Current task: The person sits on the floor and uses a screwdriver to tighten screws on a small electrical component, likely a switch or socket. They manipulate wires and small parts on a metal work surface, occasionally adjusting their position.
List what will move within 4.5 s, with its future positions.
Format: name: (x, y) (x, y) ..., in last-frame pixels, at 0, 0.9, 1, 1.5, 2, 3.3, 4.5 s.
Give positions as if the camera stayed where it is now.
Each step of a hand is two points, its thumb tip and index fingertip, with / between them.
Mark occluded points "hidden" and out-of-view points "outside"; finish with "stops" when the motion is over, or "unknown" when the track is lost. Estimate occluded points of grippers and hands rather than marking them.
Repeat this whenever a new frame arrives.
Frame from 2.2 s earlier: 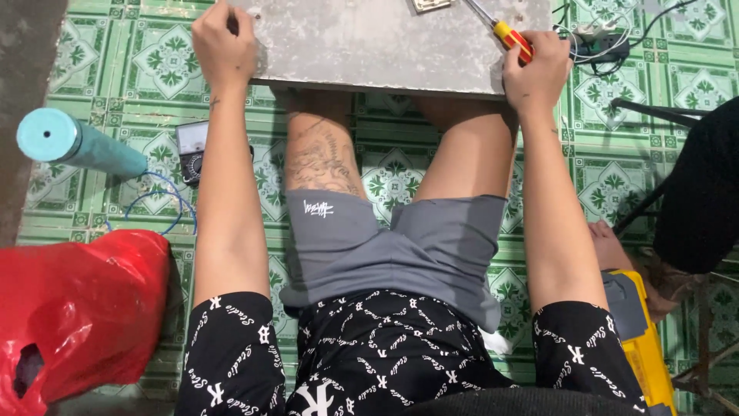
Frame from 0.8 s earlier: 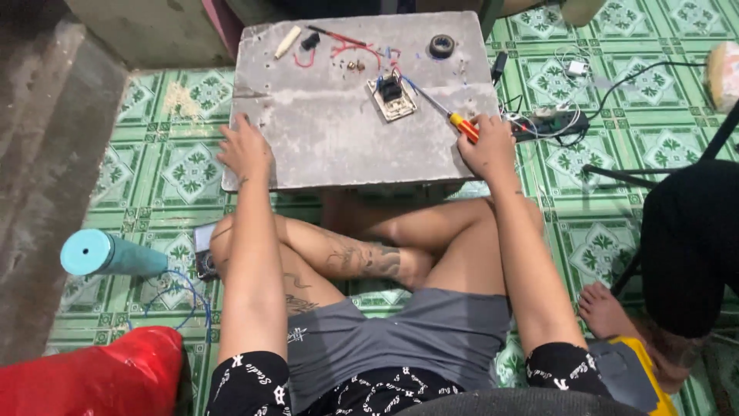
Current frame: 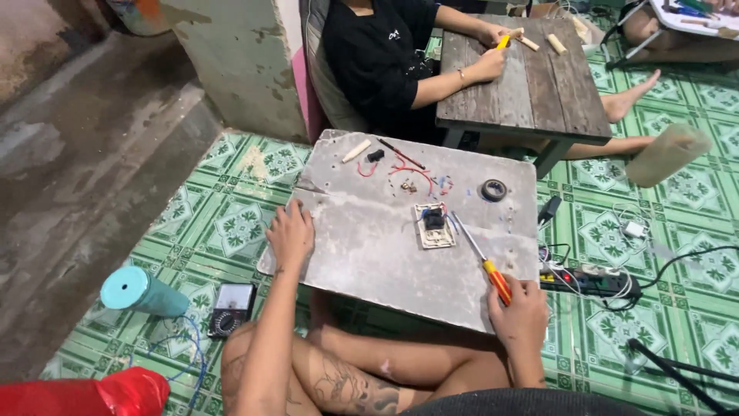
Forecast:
low grey work table: (410, 225) (413, 219) (413, 219) (411, 217) (407, 221) (400, 275) (401, 277)
left hand: (305, 211)/(300, 206) (307, 234)/(299, 225) (303, 236)/(298, 227) (294, 239)/(293, 235) (287, 244)/(287, 238) (265, 302)/(265, 291) (268, 302)/(266, 294)
right hand: (493, 290)/(504, 275) (491, 294)/(501, 279) (488, 297)/(499, 281) (480, 291)/(504, 279) (519, 292)/(532, 278) (519, 392)/(544, 364) (516, 388)/(541, 365)

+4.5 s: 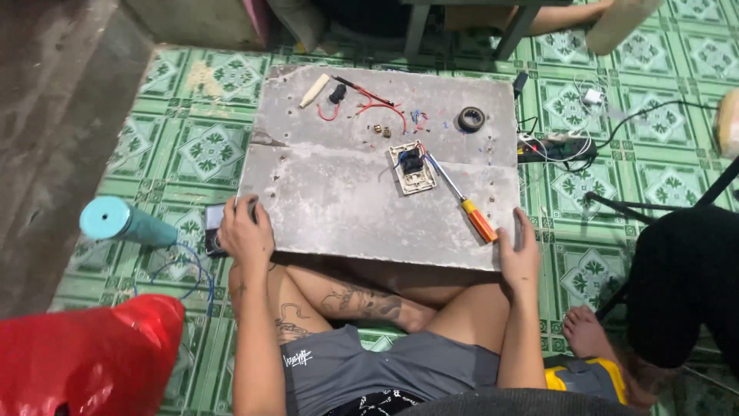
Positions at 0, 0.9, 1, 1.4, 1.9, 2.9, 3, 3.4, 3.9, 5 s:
white electrical socket plate with wires: (412, 168) (412, 168) (412, 168) (412, 168) (412, 168) (416, 184) (418, 180) (416, 167) stops
low grey work table: (383, 162) (380, 160) (379, 160) (382, 165) (381, 182) stops
left hand: (259, 206)/(254, 199) (256, 208)/(247, 199) (255, 208)/(244, 197) (255, 209)/(244, 196) (252, 228)/(240, 213) (412, 217)/(424, 185) (413, 212)/(424, 183) (413, 198)/(422, 165) stops
right hand: (498, 228)/(517, 206) (501, 228)/(516, 206) (501, 228)/(515, 206) (500, 232)/(516, 212) (501, 260)/(516, 239) (470, 227)/(477, 212) (469, 225)/(476, 210) (474, 225)/(479, 207) (472, 230)/(481, 214) (471, 220)/(478, 209)

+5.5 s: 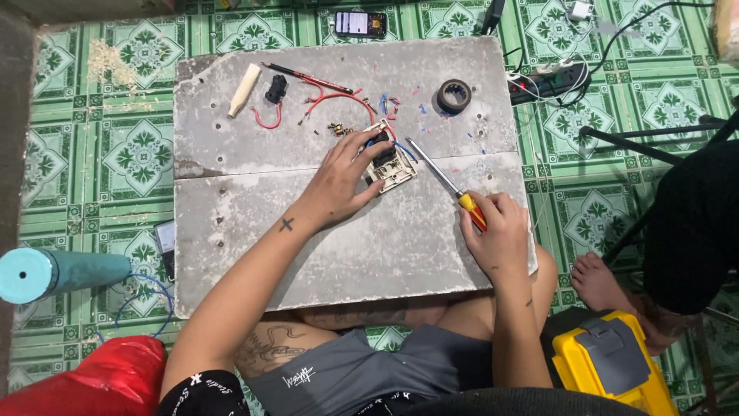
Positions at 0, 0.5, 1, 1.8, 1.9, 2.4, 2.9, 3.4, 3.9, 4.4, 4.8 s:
white electrical socket plate with wires: (386, 157) (384, 169) (382, 177) (382, 179) (380, 179) (381, 178) (377, 181) (375, 182) (378, 183) stops
left hand: (383, 183)/(391, 144) (376, 190)/(387, 147) (369, 188)/(384, 146) (372, 187)/(382, 142) (372, 187)/(381, 142) (381, 184)/(381, 138) (377, 177)/(378, 152) (378, 186)/(380, 149) (371, 182)/(370, 161) (375, 201)/(371, 176) (374, 203)/(370, 178)
right hand: (461, 212)/(469, 196) (471, 205)/(479, 189) (421, 134)/(412, 121) (394, 94)/(394, 94) (395, 93)/(394, 92) (418, 95)/(408, 87) (400, 123)/(395, 109) (405, 124)/(401, 115) (398, 137)/(393, 130) (392, 144)/(389, 140) (388, 145)/(386, 139)

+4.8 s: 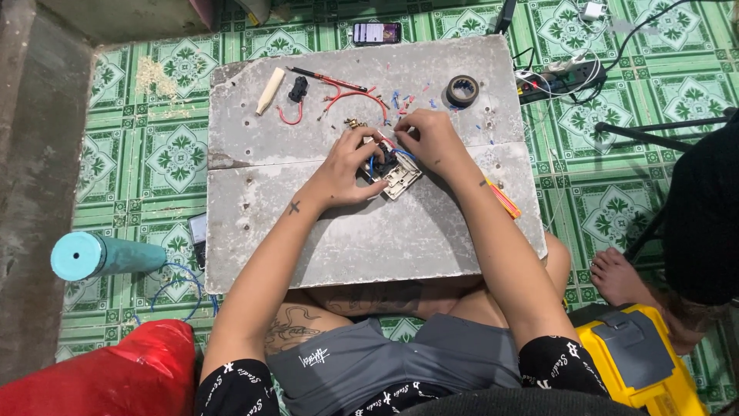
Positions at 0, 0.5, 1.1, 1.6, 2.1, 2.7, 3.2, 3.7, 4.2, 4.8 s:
left hand: (384, 185)/(380, 162) (390, 193)/(384, 157) (388, 179)/(395, 141) (388, 184)/(395, 134) (385, 174)/(390, 141) (384, 176)/(385, 156) (378, 173)/(383, 152) (376, 176)/(378, 153) (374, 175)/(377, 154) (373, 175)/(383, 141)
right hand: (398, 133)/(396, 128) (409, 122)/(404, 117) (407, 124)/(401, 116) (424, 114)/(418, 110) (398, 119)/(398, 120) (390, 131)/(396, 131) (394, 129)/(392, 119) (366, 161)/(367, 150) (368, 163)/(366, 160) (377, 157)/(372, 154)

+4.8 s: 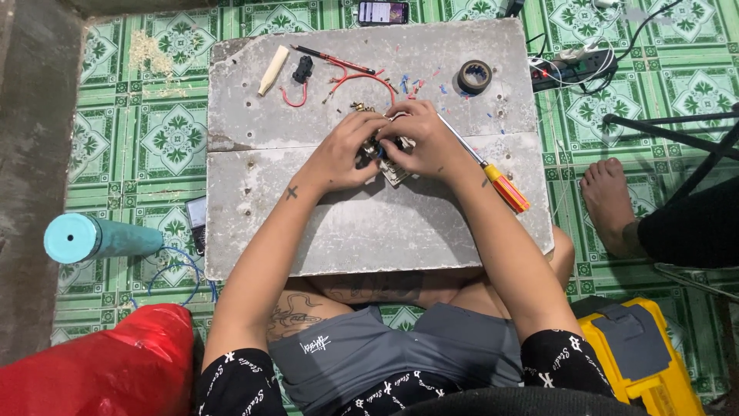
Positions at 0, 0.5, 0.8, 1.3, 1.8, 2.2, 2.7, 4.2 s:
short red wire: (293, 105) (299, 101) (305, 97) (372, 117) (376, 117) (368, 133) (374, 147) (374, 156)
left hand: (379, 161)/(391, 127) (300, 108)/(300, 90) (309, 109)/(305, 105) (374, 129)/(370, 125) (368, 132)/(374, 124) (363, 137)/(369, 138) (369, 157)/(378, 152) (367, 166)/(379, 154)
right hand: (384, 144)/(379, 139) (383, 141)/(379, 138) (385, 131)/(381, 130) (377, 126)/(373, 116) (392, 110)/(386, 111) (390, 121)/(375, 125) (389, 134)/(379, 136) (391, 161)/(381, 163)

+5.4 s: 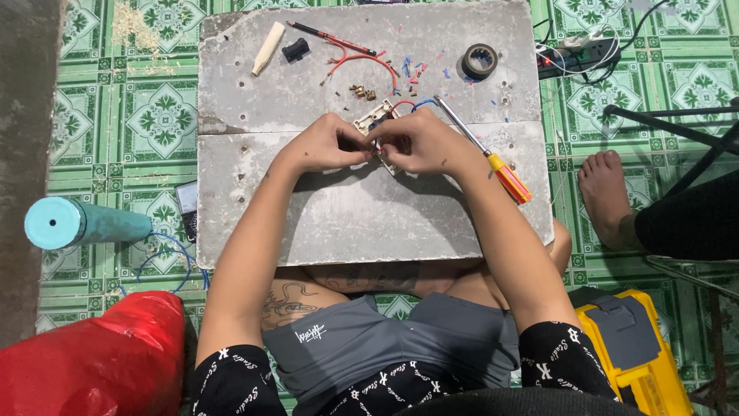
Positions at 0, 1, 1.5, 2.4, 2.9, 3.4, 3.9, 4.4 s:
left hand: (369, 158)/(377, 148) (370, 158)/(378, 151) (369, 158)/(381, 152) (366, 148)/(359, 148) (367, 144)/(357, 146) (372, 143)/(356, 147) (369, 147)/(363, 138) (371, 141)/(374, 140)
right hand: (386, 147)/(369, 142) (382, 148)/(371, 146) (383, 148)/(373, 143) (380, 140)/(371, 134) (379, 136)/(370, 132) stops

